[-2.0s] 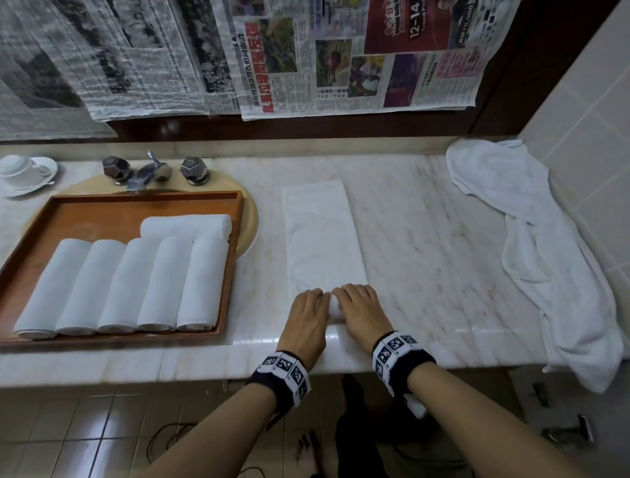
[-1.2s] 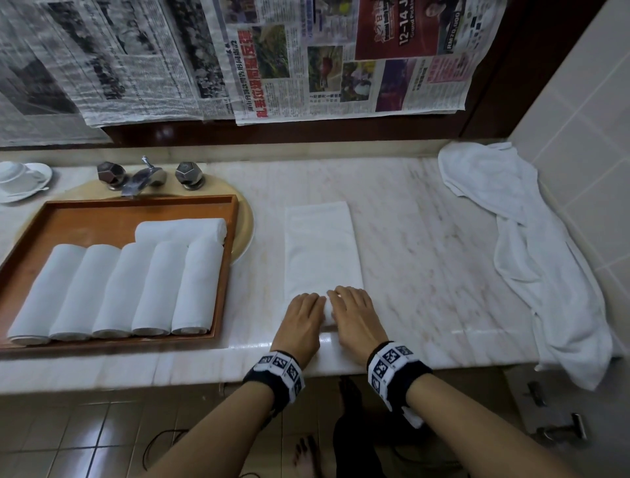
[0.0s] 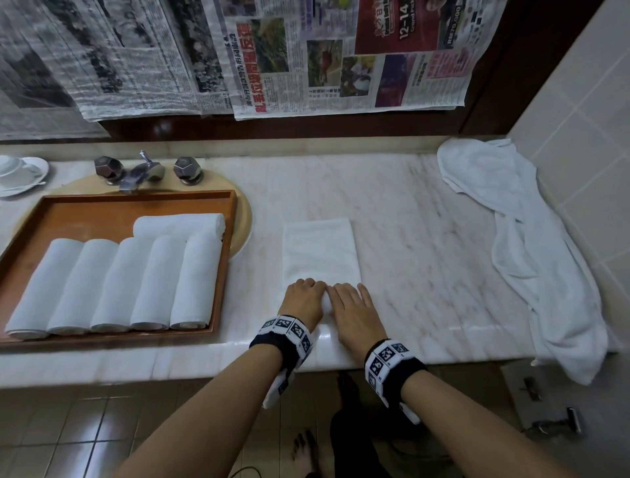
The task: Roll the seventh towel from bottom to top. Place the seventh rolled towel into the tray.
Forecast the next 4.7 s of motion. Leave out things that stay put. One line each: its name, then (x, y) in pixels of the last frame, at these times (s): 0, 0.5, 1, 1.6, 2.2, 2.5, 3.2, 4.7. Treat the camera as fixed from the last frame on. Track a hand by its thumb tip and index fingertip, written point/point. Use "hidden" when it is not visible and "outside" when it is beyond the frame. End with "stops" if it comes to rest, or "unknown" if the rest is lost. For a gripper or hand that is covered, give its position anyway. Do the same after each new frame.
white hand towel (seventh): (321, 266) (320, 269) (323, 276) (324, 288) (326, 282) (325, 274) (296, 237) (128, 232)
left hand: (315, 295)/(326, 283) (312, 312)/(322, 292) (310, 318)/(320, 297) (315, 335)/(319, 298) (313, 305)/(317, 264) (318, 296)/(315, 253) (286, 258)/(285, 230) (106, 234)/(126, 224)
right hand: (342, 322)/(332, 296) (337, 315)/(331, 293) (334, 299)/(329, 283) (336, 290)/(327, 283) (338, 298)/(330, 258) (331, 296)/(330, 251) (293, 260)/(302, 231) (159, 243)/(176, 215)

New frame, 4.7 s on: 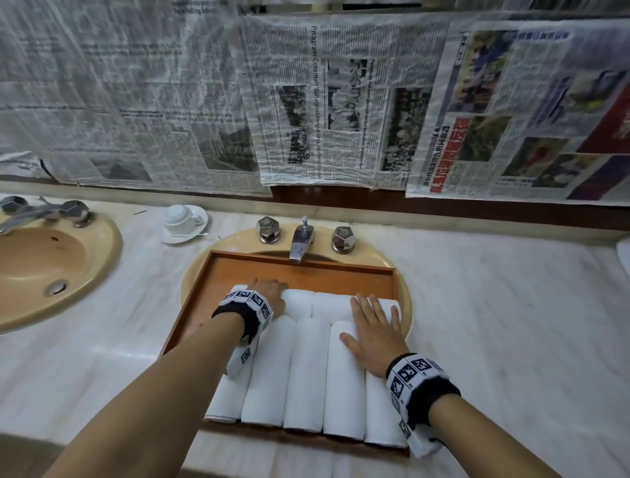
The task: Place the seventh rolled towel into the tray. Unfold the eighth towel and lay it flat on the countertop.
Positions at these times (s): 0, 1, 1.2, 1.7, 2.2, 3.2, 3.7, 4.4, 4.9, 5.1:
white hand towel (seventh): (291, 302) hidden hidden hidden hidden hidden hidden hidden hidden (269, 298)
white hand towel (eighth): outside outside outside outside outside outside outside outside (593, 339) (547, 381)
left hand: (276, 304)/(287, 290) outside outside outside outside unknown
right hand: (343, 331)/(354, 298) outside outside outside unknown

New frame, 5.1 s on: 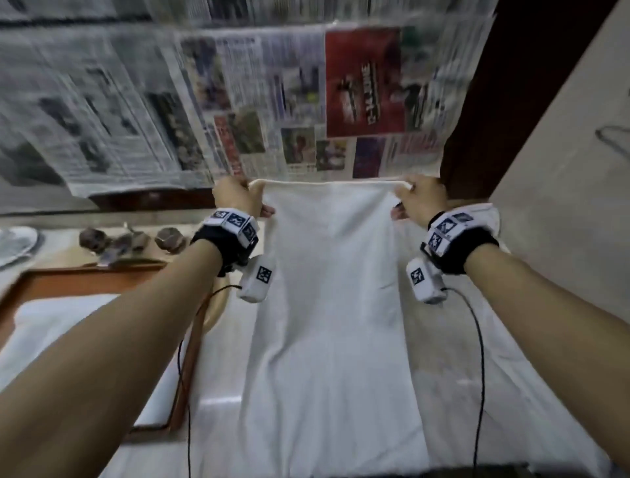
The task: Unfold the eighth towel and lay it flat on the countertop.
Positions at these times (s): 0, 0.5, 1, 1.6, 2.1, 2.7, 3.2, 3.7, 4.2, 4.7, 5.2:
white hand towel (eighth): (333, 340) (326, 338) (324, 338) (327, 342) (323, 338) (323, 341) (324, 334) (325, 326) (333, 326) (336, 319) (333, 314)
left hand: (258, 189)/(261, 195) (306, 314)/(297, 292) (299, 354)/(286, 331) (293, 412)/(284, 377) (307, 405)/(295, 372) (316, 350)/(310, 328) (272, 299)/(252, 292) (294, 287)/(286, 269) (335, 272)/(330, 261) (333, 249)/(324, 243) (308, 249)/(305, 239)
right hand: (388, 196)/(390, 192) (349, 318)/(357, 294) (350, 366)/(355, 335) (366, 414)/(372, 379) (340, 412)/(341, 378) (328, 354)/(329, 326) (370, 296)/(383, 280) (355, 290)/(355, 269) (331, 282)/(330, 261) (331, 265)/(335, 245) (346, 256)/(348, 238)

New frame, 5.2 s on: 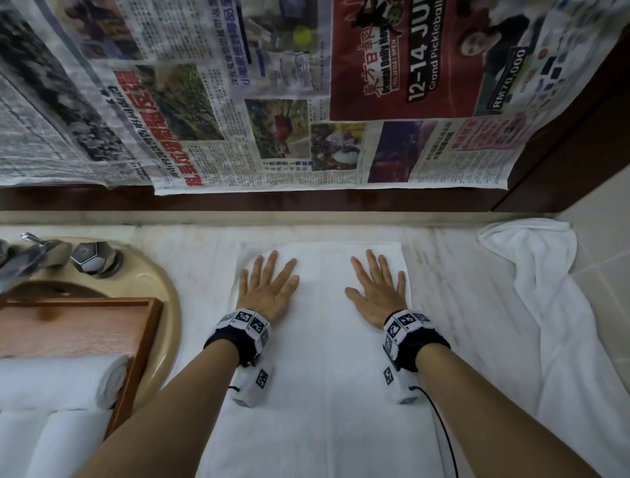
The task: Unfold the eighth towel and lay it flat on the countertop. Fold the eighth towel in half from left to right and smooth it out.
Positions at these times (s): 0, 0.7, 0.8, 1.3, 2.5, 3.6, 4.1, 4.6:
white hand towel (eighth): (325, 375) (325, 382) (323, 394) (322, 421) (318, 454) (324, 392) (319, 402) (304, 417)
left hand: (295, 280)/(292, 259) (314, 297)/(303, 269) (302, 336)/(297, 305) (283, 410)/(278, 367) outside/(285, 459) (275, 313)/(263, 283) (299, 305)/(276, 285) (315, 339)/(311, 349)
right hand: (349, 289)/(354, 259) (329, 323)/(332, 282) (342, 354)/(347, 312) (365, 411)/(377, 366) outside (400, 266)/(393, 242) (360, 250)/(359, 243) (327, 234)/(322, 236)

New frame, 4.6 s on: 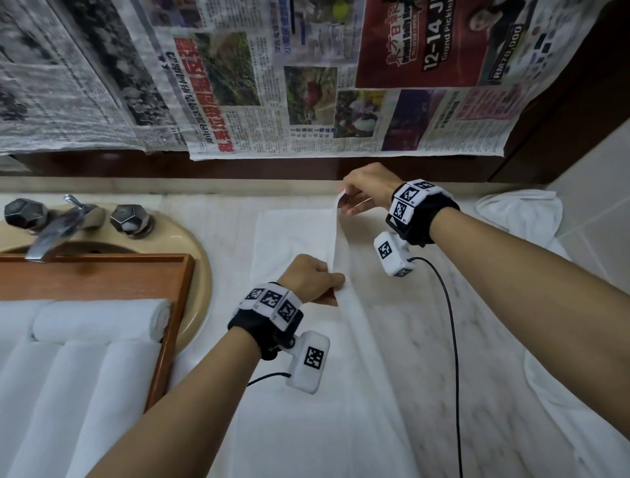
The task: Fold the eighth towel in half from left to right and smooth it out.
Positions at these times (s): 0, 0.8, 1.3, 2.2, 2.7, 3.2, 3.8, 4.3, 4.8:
white hand towel (eighth): (330, 345) (298, 334) (298, 332) (296, 334) (297, 352) (289, 377) (289, 391) (289, 393) (284, 407)
left hand: (337, 281)/(335, 288) (257, 273)/(255, 290) (246, 270)/(248, 283) (255, 265)/(249, 283) (250, 269)/(232, 259) (309, 439)/(319, 429) outside outside outside
right hand: (347, 193)/(343, 194) (278, 210)/(276, 208) (274, 207)/(274, 205) (289, 254)/(285, 226) (319, 301)/(318, 275) (332, 420)/(326, 361) (338, 430)/(327, 366) (348, 424)/(313, 385) outside/(315, 433)

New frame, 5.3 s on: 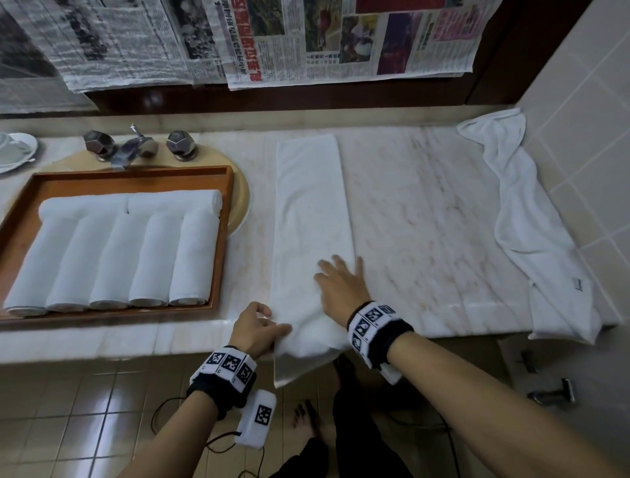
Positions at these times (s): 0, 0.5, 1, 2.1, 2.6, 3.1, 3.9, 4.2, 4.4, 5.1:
white hand towel (eighth): (313, 251) (311, 247) (312, 246) (308, 238) (308, 241) (312, 241) (318, 233) (323, 229) (324, 225) (319, 236)
left hand: (290, 327)/(271, 316) (286, 330)/(271, 323) (275, 325)/(271, 335) (269, 304)/(267, 311) (266, 295)/(265, 301) (297, 232)/(276, 220) (308, 196)/(299, 180) (308, 201)/(308, 181) (305, 190)/(307, 170) (284, 211)/(270, 193)
right hand: (328, 292)/(316, 278) (281, 292)/(276, 296) (278, 276)/(276, 281) (282, 253)/(274, 260) (271, 257)/(265, 255) (330, 240)/(330, 222) (346, 216)/(337, 190) (340, 202)/(343, 182) (340, 191)/(343, 172) (349, 206)/(361, 186)

